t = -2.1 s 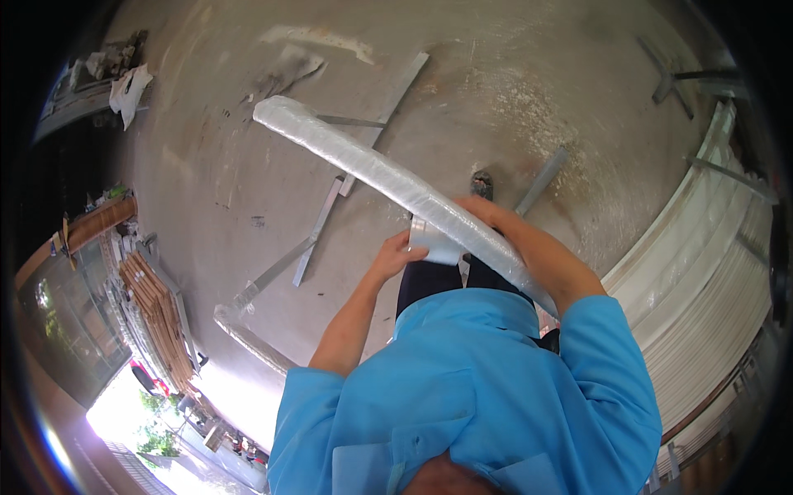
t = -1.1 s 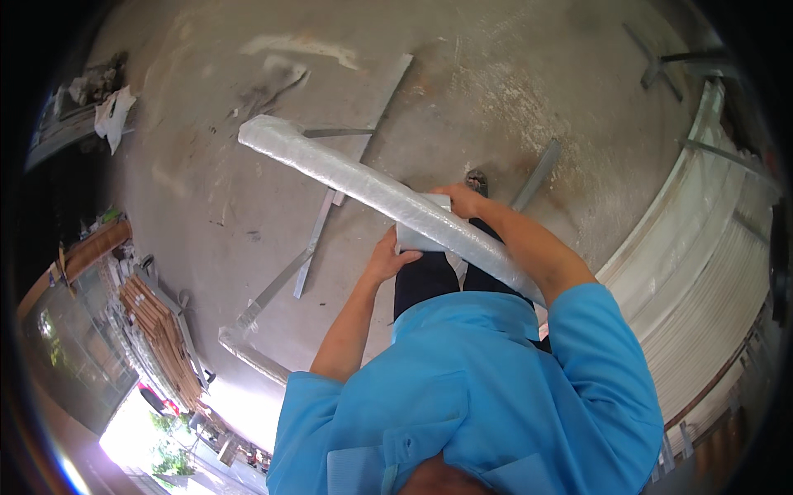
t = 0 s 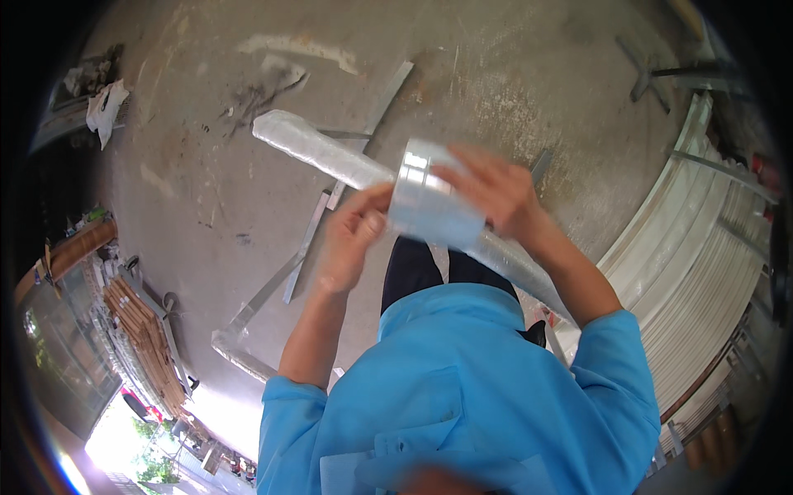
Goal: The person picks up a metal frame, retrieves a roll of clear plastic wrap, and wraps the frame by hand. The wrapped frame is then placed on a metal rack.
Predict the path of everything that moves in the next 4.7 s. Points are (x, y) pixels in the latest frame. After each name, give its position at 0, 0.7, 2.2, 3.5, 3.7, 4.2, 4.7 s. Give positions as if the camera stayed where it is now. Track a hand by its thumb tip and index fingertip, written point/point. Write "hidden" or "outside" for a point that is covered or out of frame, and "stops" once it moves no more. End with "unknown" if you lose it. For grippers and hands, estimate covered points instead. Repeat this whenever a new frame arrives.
roll of clear plastic wrap: (437, 196) (392, 260) (389, 142) (373, 137) (396, 124) (367, 214) (373, 164)
left hand: (379, 215)/(381, 195) (378, 261)/(378, 246) (374, 119)/(385, 123) (342, 115)/(350, 122) (333, 181)/(342, 176) (332, 222)/(337, 213) (372, 201)/(378, 186)
right hand: (460, 195)/(444, 166) (444, 209)/(422, 168) (440, 167)/(403, 118) (397, 141)/(370, 95) (419, 123)/(408, 96) (409, 189)/(393, 165) (391, 179)/(380, 174)

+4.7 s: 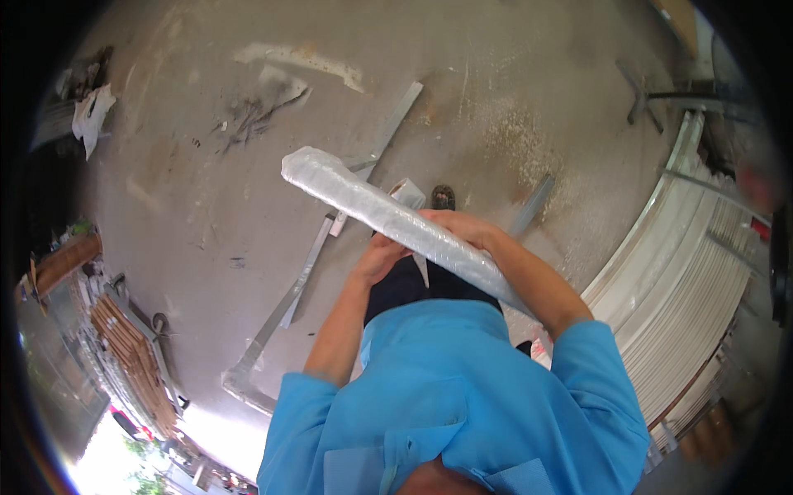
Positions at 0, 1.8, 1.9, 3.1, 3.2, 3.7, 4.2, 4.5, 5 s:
roll of clear plastic wrap: (404, 204) (343, 319) (338, 325) (331, 331) (330, 333) (306, 358) (293, 383) (293, 376) (345, 362)
left hand: (402, 243)/(405, 226) (341, 322)/(340, 306) (335, 332)/(335, 314) (325, 316)/(315, 305) (320, 315)/(315, 309) (275, 342)/(281, 330) (267, 374)/(275, 373) (253, 367)/(266, 362) (261, 417)/(195, 295)
right hand: (427, 224)/(411, 216) (397, 304)/(386, 278) (395, 309)/(379, 280) (363, 279)/(335, 264) (362, 312)/(339, 298) (318, 348)/(308, 337) (310, 358)/(281, 352) (304, 369)/(280, 355) (338, 370)/(321, 314)

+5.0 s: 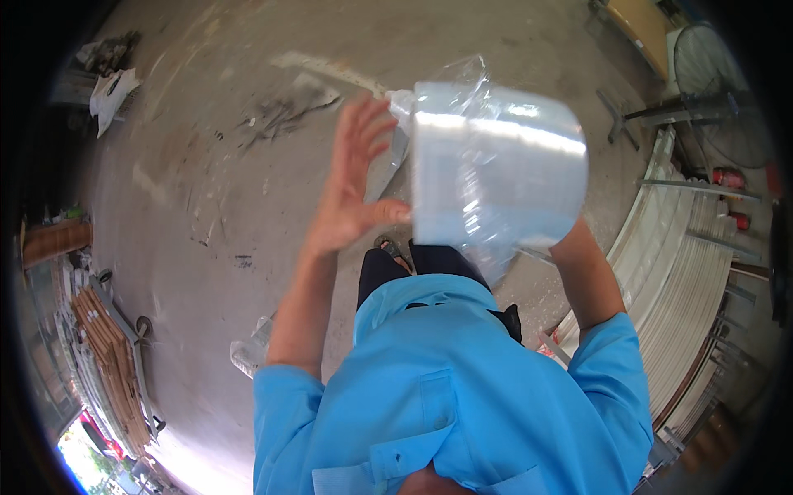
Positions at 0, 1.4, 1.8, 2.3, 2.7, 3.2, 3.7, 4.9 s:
roll of clear plastic wrap: (496, 167) (434, 202) (432, 233) (495, 134) (448, 166) (444, 172) (470, 107) (465, 109)
left hand: (408, 222)/(365, 97) (429, 211)/(419, 200) (427, 217)/(421, 222) (434, 110)/(449, 118) (435, 193)/(426, 175) (426, 163)/(424, 161) (444, 92)/(444, 101) (450, 67)/(461, 92)
right hand: (499, 161)/(478, 130) (443, 212)/(438, 217) (486, 165)/(476, 147) (510, 126)/(505, 105) (458, 161)/(451, 157) (496, 160)/(475, 123) (495, 97)/(485, 82) (502, 122)/(482, 93)

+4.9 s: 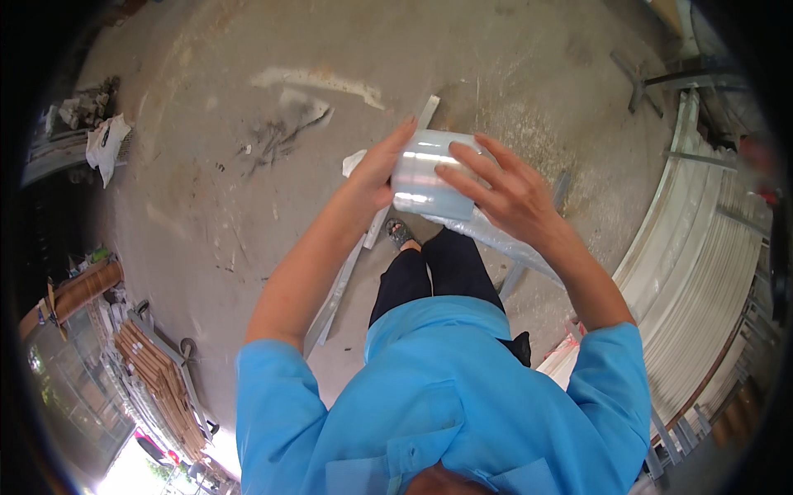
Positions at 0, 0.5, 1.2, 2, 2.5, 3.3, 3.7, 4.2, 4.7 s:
roll of clear plastic wrap: (436, 174) (433, 229) (400, 199) (402, 240) (388, 119) (424, 215) (368, 252) (325, 134) (450, 154)
left hand: (410, 117)/(434, 137) (419, 251)/(411, 235) (376, 171)/(388, 174) (388, 237)/(384, 236) (369, 82)/(376, 95) (419, 226)/(409, 218) (340, 232)/(352, 238) (285, 126)/(304, 128) (355, 175)/(365, 164)
right hand: (483, 183)/(449, 164) (441, 217)/(434, 207) (476, 207)/(430, 160) (431, 221)/(423, 211) (430, 123)/(394, 79) (443, 197)/(430, 185) (429, 194)/(408, 177) (344, 101)/(304, 97) (448, 133)/(437, 134)

